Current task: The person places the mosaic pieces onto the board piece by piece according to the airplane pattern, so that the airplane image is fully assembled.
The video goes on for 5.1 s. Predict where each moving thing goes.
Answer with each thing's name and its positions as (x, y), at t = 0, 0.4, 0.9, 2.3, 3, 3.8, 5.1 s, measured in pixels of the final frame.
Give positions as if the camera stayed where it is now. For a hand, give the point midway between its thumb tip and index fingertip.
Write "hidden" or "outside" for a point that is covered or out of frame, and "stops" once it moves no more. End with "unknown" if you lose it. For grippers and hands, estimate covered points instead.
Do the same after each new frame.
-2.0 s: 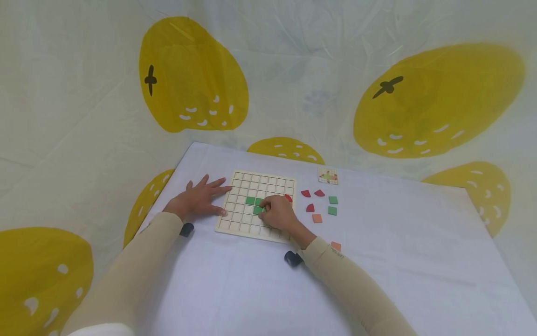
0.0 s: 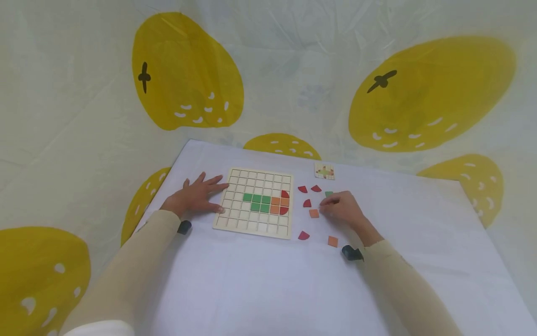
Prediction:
green square tile: (329, 205) (329, 205) (328, 206) (312, 208) (300, 210) (288, 209) (269, 209)
right hand: (326, 206) (337, 205) (337, 207) (318, 209) (306, 210) (294, 210) (275, 211)

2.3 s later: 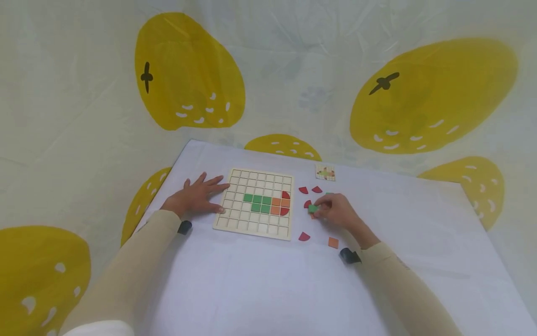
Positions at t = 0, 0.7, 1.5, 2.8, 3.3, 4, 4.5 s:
green square tile: (313, 209) (301, 211) (289, 210) (270, 210) (264, 209) (256, 209) (252, 209)
right hand: (319, 210) (307, 211) (294, 211) (276, 212) (270, 211) (262, 211) (257, 211)

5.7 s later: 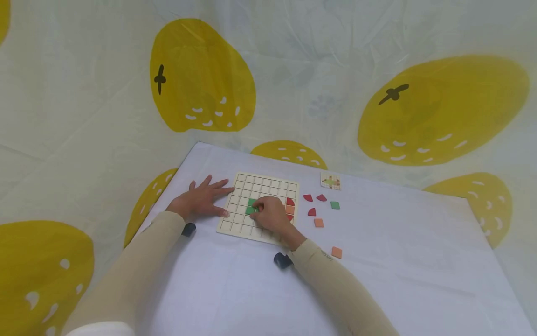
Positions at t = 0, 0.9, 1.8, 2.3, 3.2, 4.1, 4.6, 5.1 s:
green square tile: (335, 205) (335, 205) (336, 204) (336, 203) (331, 203) (299, 207) (286, 210) (273, 213)
right hand: (255, 212) (266, 211) (318, 205) (343, 203) (339, 204) (304, 210) (290, 212) (279, 213)

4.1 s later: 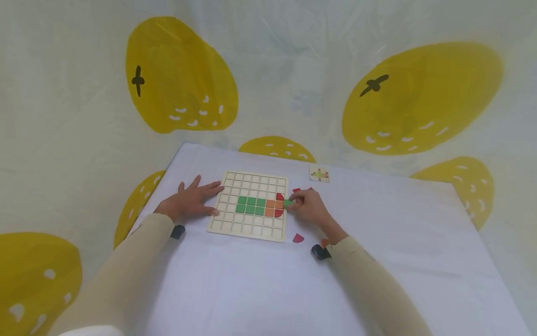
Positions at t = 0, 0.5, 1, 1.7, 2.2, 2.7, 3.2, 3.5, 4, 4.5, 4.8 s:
green square tile: (288, 203) (274, 207) (262, 209) (248, 209) (241, 208) (236, 208) (233, 209) stops
right hand: (293, 205) (279, 208) (268, 209) (253, 211) (245, 209) (240, 208) (237, 208) (235, 208) (234, 208) (234, 208) (239, 205)

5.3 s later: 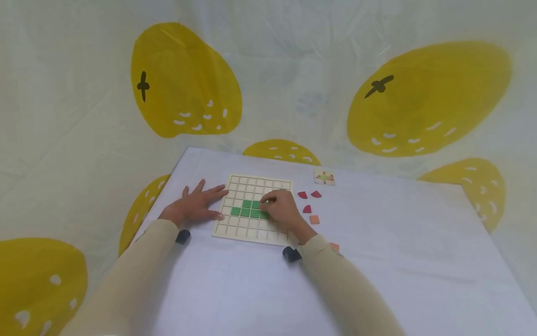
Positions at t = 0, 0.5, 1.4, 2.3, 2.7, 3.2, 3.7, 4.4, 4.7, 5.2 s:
red quarter-circle tile: (307, 209) (307, 209) (307, 209) (307, 210) (301, 207) (291, 206) (279, 205) (265, 204) (259, 204) (252, 203)
right hand: (265, 205) (298, 199) (315, 209) (314, 210) (308, 207) (297, 205) (285, 205) (270, 205) (265, 205) (258, 204)

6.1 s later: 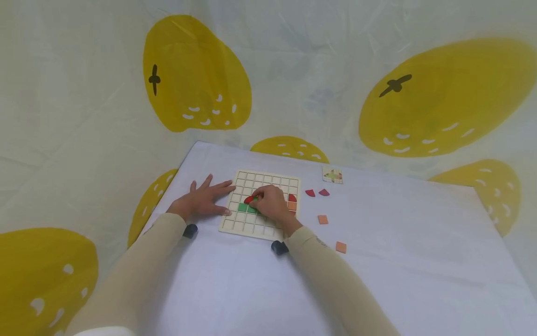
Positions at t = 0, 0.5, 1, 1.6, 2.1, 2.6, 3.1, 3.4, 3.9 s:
right hand: (255, 201) (252, 200) (251, 199) (252, 199) (270, 200) (311, 232) (314, 245) (310, 244) (310, 243)

